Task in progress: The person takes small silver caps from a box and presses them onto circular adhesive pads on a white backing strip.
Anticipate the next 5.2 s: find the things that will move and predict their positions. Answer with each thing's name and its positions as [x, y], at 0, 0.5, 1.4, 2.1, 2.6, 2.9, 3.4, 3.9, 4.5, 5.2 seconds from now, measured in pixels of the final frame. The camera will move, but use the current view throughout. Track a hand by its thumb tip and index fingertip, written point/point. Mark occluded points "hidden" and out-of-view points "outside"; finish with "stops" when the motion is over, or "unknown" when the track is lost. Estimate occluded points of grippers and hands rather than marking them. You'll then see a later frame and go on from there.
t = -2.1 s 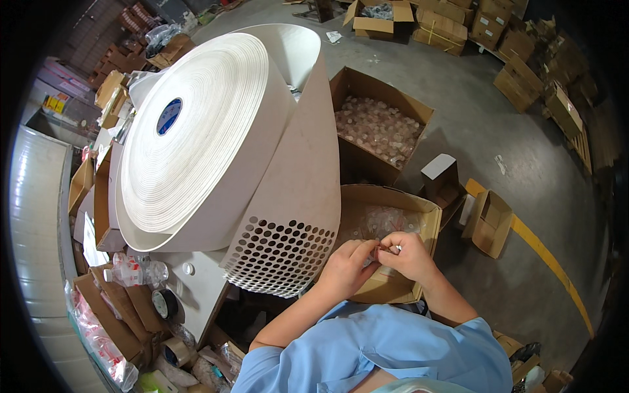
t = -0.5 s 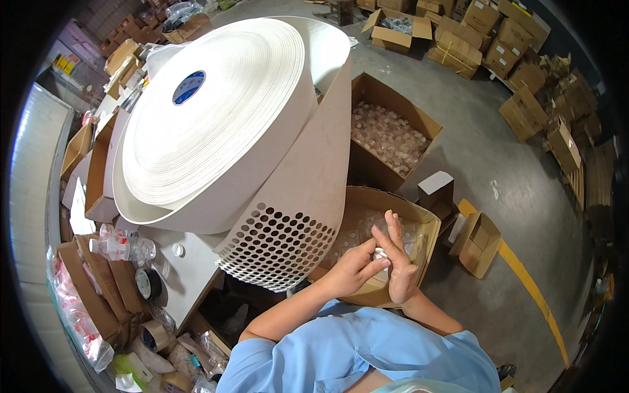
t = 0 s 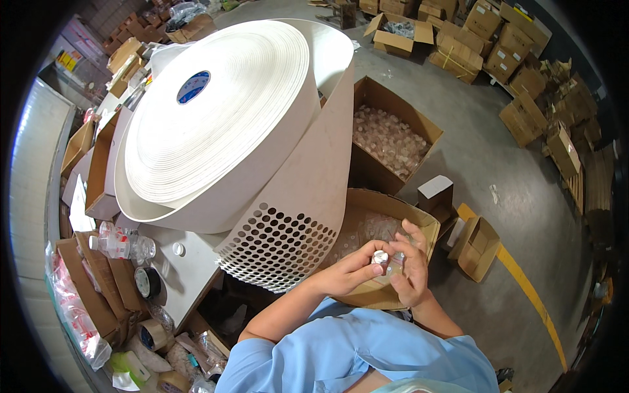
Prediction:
white perforated pad strip: [290, 212] [290, 212] [290, 212] [290, 212] [303, 221] [307, 222] [318, 224] [321, 221] [332, 214] [330, 217]
small clear plastic bag: [381, 275] [370, 282] [380, 273] [371, 266] hidden hidden hidden hidden hidden hidden
left hand: [383, 267]/[394, 254] [381, 270]/[394, 251] [383, 259]/[385, 251] [364, 255]/[364, 249] [263, 238]/[256, 233] [278, 246]/[287, 219] [288, 210]/[307, 209] [296, 220]/[312, 217] [291, 203]/[304, 208] [265, 220]/[276, 216]
right hand: [394, 275]/[388, 245] [380, 269]/[381, 265] [380, 265]/[387, 262] [377, 253]/[377, 249] [353, 230]/[358, 204] [311, 246]/[310, 220] [312, 262]/[319, 230] [315, 255]/[321, 228] [317, 249]/[309, 221] [325, 251]/[322, 222]

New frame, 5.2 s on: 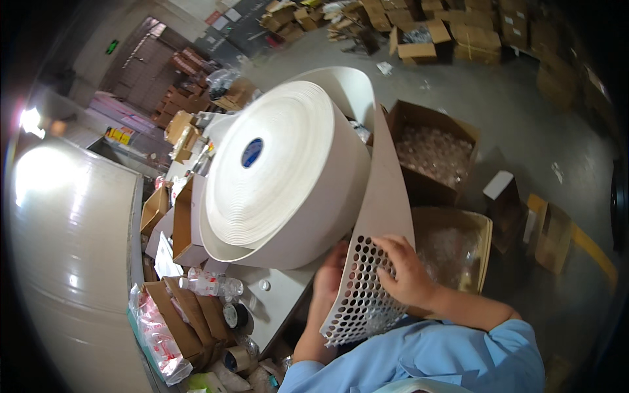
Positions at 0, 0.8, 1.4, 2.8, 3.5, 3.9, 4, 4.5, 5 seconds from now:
white perforated pad strip: [381, 238] [358, 235] stops
left hand: [331, 251]/[340, 247] [416, 275]/[419, 262] [420, 274]/[419, 265] [424, 261]/[423, 261] [419, 267]/[416, 261] [422, 265]/[421, 245] [421, 263]/[422, 244] [430, 274]/[433, 256] [432, 271]/[430, 259]
right hand: [384, 269]/[376, 243] [420, 257]/[407, 259] [461, 241]/[453, 239] [433, 270]/[433, 265] [431, 269]/[437, 269] [432, 266]/[438, 267] [433, 266]/[438, 267] [429, 268]/[433, 267] [425, 268]/[429, 268]

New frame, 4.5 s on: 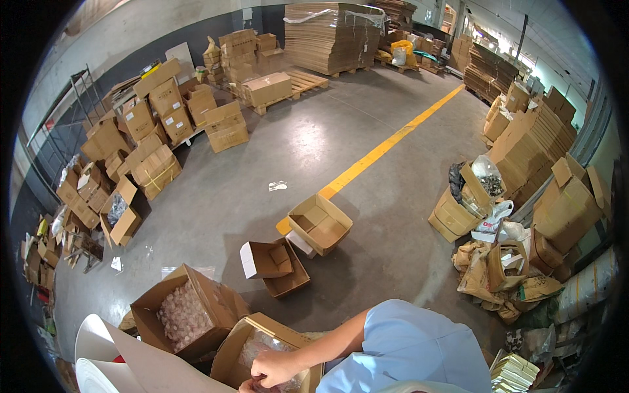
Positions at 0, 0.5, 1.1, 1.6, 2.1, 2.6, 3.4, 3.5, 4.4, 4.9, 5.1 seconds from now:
bunch of small white round pads: hidden hidden hidden [241, 386] [248, 392] [256, 388] outside outside outside outside outside
small clear plastic bag: hidden hidden hidden [263, 381] [281, 382] [281, 385] hidden hidden hidden hidden hidden
left hand: [270, 384]/[253, 378] [266, 383]/[253, 382] [262, 383]/[256, 387] [269, 378]/[261, 373] [273, 376]/[263, 369] [273, 381]/[262, 372] [277, 389]/[273, 389] [279, 390]/[274, 389] [276, 391]/[276, 385] outside/[272, 390] outside/[270, 390]
right hand: [265, 383]/[266, 378] [263, 385]/[266, 381] [261, 389]/[262, 385] [237, 368]/[235, 390] [244, 376]/outside [240, 369]/outside [262, 391]/[247, 391] [263, 390]/[251, 390] [264, 391]/[257, 392] [264, 392]/outside outside

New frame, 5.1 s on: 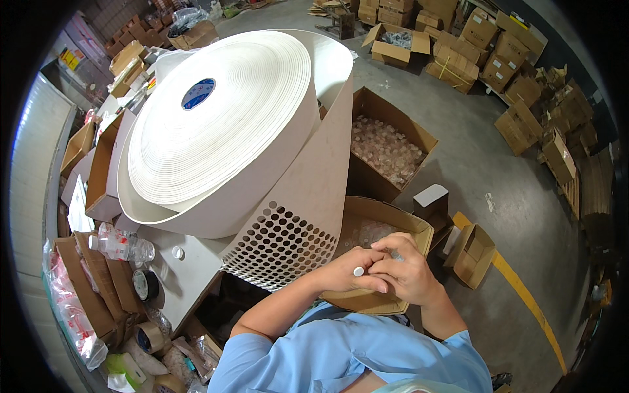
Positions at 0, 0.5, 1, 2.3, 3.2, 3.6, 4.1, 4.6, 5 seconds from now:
white perforated pad strip: [294, 211] [294, 211] [294, 211] [294, 211] [302, 231] [313, 235] [313, 235] [309, 234] [315, 233]
left hand: [388, 291]/[380, 279] [382, 299]/[387, 274] [381, 287]/[392, 270] [370, 263]/[367, 261] [264, 232]/[259, 224] [272, 238]/[267, 233] [277, 238]/[273, 232] [271, 235]/[267, 229] [279, 235]/[275, 229]
right hand: [376, 275]/[373, 267] [377, 277]/[370, 270] [374, 281]/[374, 273] [381, 264]/[382, 261] [348, 244]/[338, 223] [359, 261]/[364, 222] [361, 253]/[359, 222] [355, 257]/[348, 243] [359, 246]/[353, 238]

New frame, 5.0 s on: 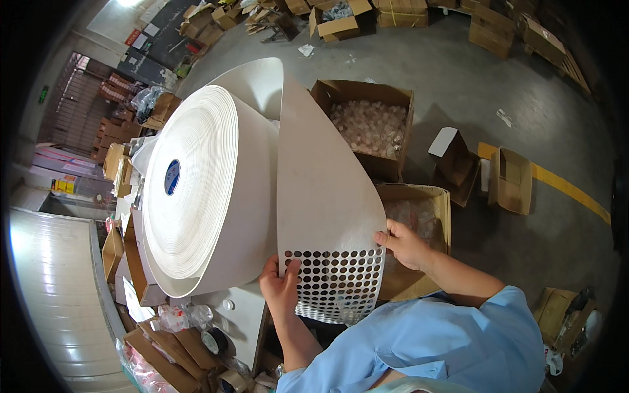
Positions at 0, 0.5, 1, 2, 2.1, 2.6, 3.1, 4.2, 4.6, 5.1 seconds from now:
white perforated pad strip: [331, 241] [340, 238] [343, 238] [345, 236] [339, 236] [316, 236] [311, 236] stops
bunch of small white round pads: hidden hidden hidden hidden hidden [406, 228] [418, 222] [416, 222] [417, 220] hidden
left hand: [295, 260]/[290, 255] [305, 257]/[300, 254] [309, 257]/[302, 252] [310, 255]/[303, 249] [303, 256]/[296, 249] [294, 255]/[278, 245] [414, 262]/[419, 247] [225, 318]/[229, 322] [344, 281]/[341, 282] [417, 238]/[421, 233]
right hand: [374, 236]/[368, 231] [381, 237]/[374, 221] [386, 229]/[380, 218] [382, 230]/[373, 213] [381, 230]/[372, 219] [405, 212]/[401, 217] [417, 211]/[414, 210] [414, 212]/[413, 211] [418, 208]/[415, 207] [432, 192]/[428, 203]

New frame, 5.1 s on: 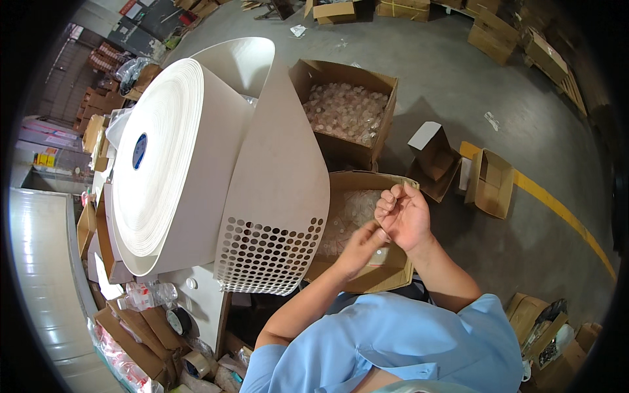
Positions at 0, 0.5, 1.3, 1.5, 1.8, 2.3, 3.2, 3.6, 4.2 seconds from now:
bunch of small white round pads: hidden hidden hidden hidden hidden hidden [374, 214] [347, 240] [349, 245]
small clear plastic bag: [377, 253] [372, 249] [371, 250] [368, 252] [363, 257] [359, 256] [355, 251] [363, 263] [364, 263]
left hand: [385, 230]/[390, 225] [376, 240]/[369, 237] [375, 244]/[372, 240] [363, 240]/[362, 237] [354, 244]/[347, 249] [356, 248]/[356, 242] [363, 246]/[357, 240] [372, 244]/[367, 232] [374, 243]/[372, 231]
right hand: [405, 184]/[400, 196] [400, 188]/[399, 201] [397, 195]/[401, 204] [381, 216]/[379, 216] [362, 248]/[368, 250] [362, 242]/[367, 247] [376, 198]/[367, 206] [373, 227]/[340, 237] [385, 242]/[343, 230]

